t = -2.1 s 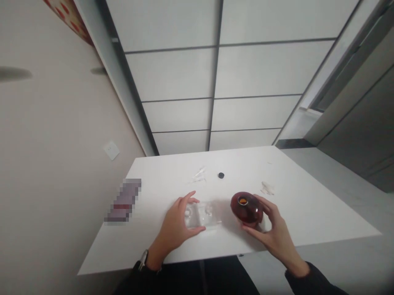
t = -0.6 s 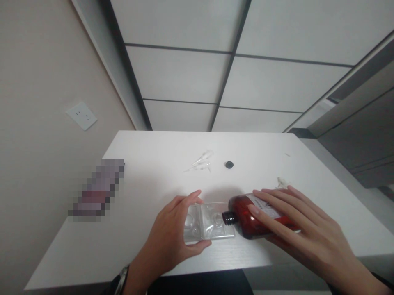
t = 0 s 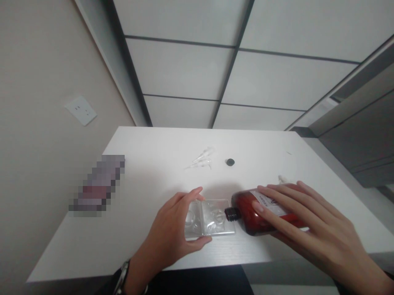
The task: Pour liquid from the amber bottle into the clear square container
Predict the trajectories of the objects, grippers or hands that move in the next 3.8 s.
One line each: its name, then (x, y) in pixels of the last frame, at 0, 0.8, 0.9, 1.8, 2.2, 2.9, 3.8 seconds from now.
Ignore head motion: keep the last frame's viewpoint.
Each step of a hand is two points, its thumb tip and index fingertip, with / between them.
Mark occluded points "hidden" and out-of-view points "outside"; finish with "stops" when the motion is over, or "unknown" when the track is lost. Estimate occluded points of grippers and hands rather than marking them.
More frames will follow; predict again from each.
amber bottle: (268, 209) (274, 208) (275, 208) (279, 208) (279, 207) hidden (279, 206)
right hand: (278, 211)/(255, 207) (288, 208)/(258, 205) (289, 209)/(258, 206) (299, 209)/(260, 203) (300, 211)/(264, 206) unknown

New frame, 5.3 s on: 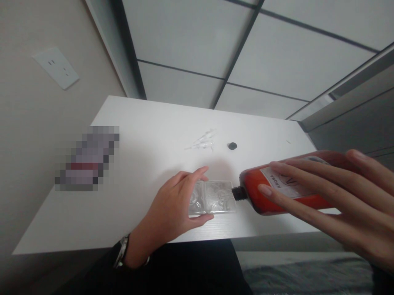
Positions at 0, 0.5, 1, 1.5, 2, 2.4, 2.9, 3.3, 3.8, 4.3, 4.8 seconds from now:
amber bottle: (289, 184) (286, 183) (278, 182) (267, 182) (269, 193) (293, 191) (284, 193) (276, 186) (260, 155) stops
crumpled white tissue: (278, 167) (278, 167) (278, 167) (278, 167) (278, 167) (278, 167) (278, 167) (278, 167) (278, 167) (261, 188) (220, 174)
clear square container: (196, 199) (196, 199) (197, 199) (196, 199) (196, 199) (192, 194) (188, 185) (183, 164) stops
clear square container: (219, 197) (219, 197) (219, 197) (219, 197) (219, 197) (219, 197) (217, 185) (211, 165) stops
left hand: (205, 212)/(208, 171) (205, 212)/(209, 173) (206, 212)/(209, 171) (208, 212)/(210, 170) (205, 211)/(208, 171) (202, 204)/(202, 170) (200, 195)/(198, 161) (195, 174)/(191, 143) (192, 173)/(194, 144) stops
right hand: (316, 199)/(273, 193) (319, 198)/(271, 195) (314, 195)/(260, 196) (310, 201)/(246, 203) (282, 199)/(244, 184) (265, 202)/(287, 165) (265, 203)/(274, 175) (260, 197)/(271, 176) (272, 167)/(276, 153) (263, 195)/(261, 176) (232, 193)/(221, 168)

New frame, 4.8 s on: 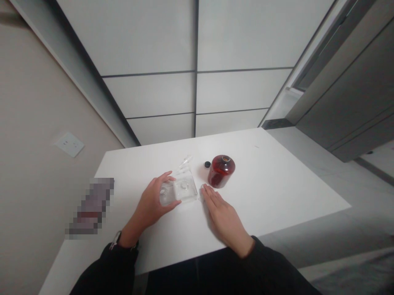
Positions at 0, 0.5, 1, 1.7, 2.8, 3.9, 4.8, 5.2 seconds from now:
amber bottle: (220, 171) (220, 171) (220, 171) (220, 170) (206, 179) stops
crumpled white tissue: (202, 193) (198, 209) (217, 206) (279, 188) stops
clear pump dispenser top: (186, 161) (186, 161) (186, 161) (186, 161) (186, 155) (144, 178) (143, 184) hidden
left hand: (177, 199)/(171, 174) (177, 199)/(172, 174) (177, 198)/(171, 174) (177, 200)/(168, 173) (192, 159)/(191, 153) (147, 184)/(133, 177) (154, 180)/(143, 159) (191, 169)/(192, 164)
right hand: (216, 207)/(200, 188) (203, 244)/(187, 216) (224, 230)/(214, 211) (223, 180)/(231, 157) (217, 143)/(213, 146) (220, 145)/(216, 151) stops

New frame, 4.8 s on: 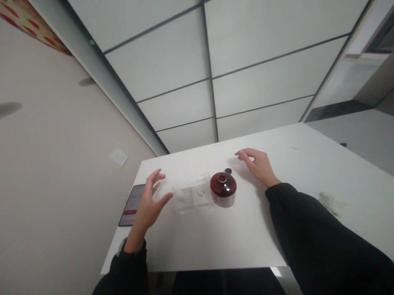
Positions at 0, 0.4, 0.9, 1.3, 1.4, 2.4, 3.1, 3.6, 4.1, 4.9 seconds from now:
black bottle cap: (228, 170) (228, 170) (228, 170) (228, 170) (228, 170) (230, 172) (230, 169) (229, 165) (225, 170) (225, 178)
clear pump dispenser top: (166, 189) hidden hidden hidden hidden hidden hidden (173, 195) (179, 194) (179, 194)
clear pump dispenser top: (203, 177) (205, 172) (195, 172) (194, 176) (193, 177) (200, 191) stops
left hand: (174, 187)/(165, 168) (210, 176)/(211, 171) (200, 176)/(199, 172) (202, 182)/(198, 177) (201, 182)/(197, 177) (205, 193)/(203, 189) (206, 199)/(206, 188) (183, 201)/(175, 177) (188, 197)/(181, 191) (188, 194)/(183, 192)
right hand: (240, 151)/(236, 157) (242, 150)/(237, 156) (242, 150)/(237, 156) (240, 152)/(235, 157) (240, 152)/(235, 157) (227, 177)/(223, 174) (226, 173)/(225, 171) (227, 167)/(226, 165) (225, 174)/(224, 168) (219, 184)/(222, 180)

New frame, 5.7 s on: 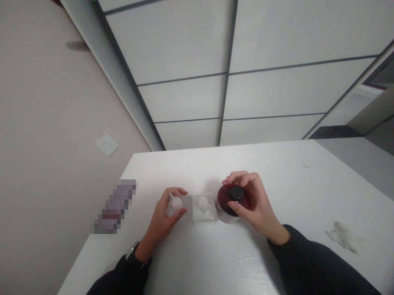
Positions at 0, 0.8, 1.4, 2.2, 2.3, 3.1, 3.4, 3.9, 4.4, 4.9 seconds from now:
clear pump dispenser top: (175, 203) (176, 202) (177, 203) (177, 204) (177, 205) (176, 200) (176, 200) (173, 204) (169, 207) (168, 209)
left hand: (186, 206)/(180, 200) (185, 205)/(175, 199) (182, 206)/(179, 199) (180, 207)/(178, 199) (177, 208)/(181, 198) (190, 223)/(177, 188) (190, 222)/(177, 188) unknown
right hand: (227, 201)/(236, 188) (225, 203)/(234, 189) (226, 203)/(226, 184) (225, 202)/(226, 184) (225, 205)/(225, 184) (188, 202)/(167, 180) (185, 206)/(157, 186) (179, 213)/(168, 199) (175, 211)/(170, 202) (178, 208)/(177, 202)

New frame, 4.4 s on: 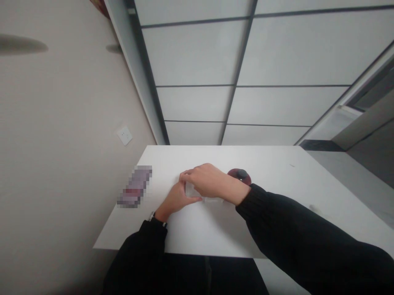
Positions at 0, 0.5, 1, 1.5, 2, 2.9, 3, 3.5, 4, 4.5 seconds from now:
clear square container: (193, 190) (194, 189) (193, 189) (194, 186) (194, 188) (202, 187) stops
clear pump dispenser top: (190, 180) (192, 179) (192, 180) (200, 179) stops
left hand: (201, 198)/(192, 175) (202, 199)/(191, 172) (202, 198)/(192, 173) (201, 199)/(194, 174) (201, 199)/(194, 174) (210, 198)/(205, 164) stops
right hand: (192, 186)/(187, 180) (194, 184)/(192, 181) (193, 183)/(194, 180) (216, 186)/(207, 179) (215, 189)/(210, 179) (214, 188)/(205, 176) (213, 188)/(204, 177) (213, 189)/(206, 176) (213, 189)/(207, 180) (212, 188)/(208, 179)

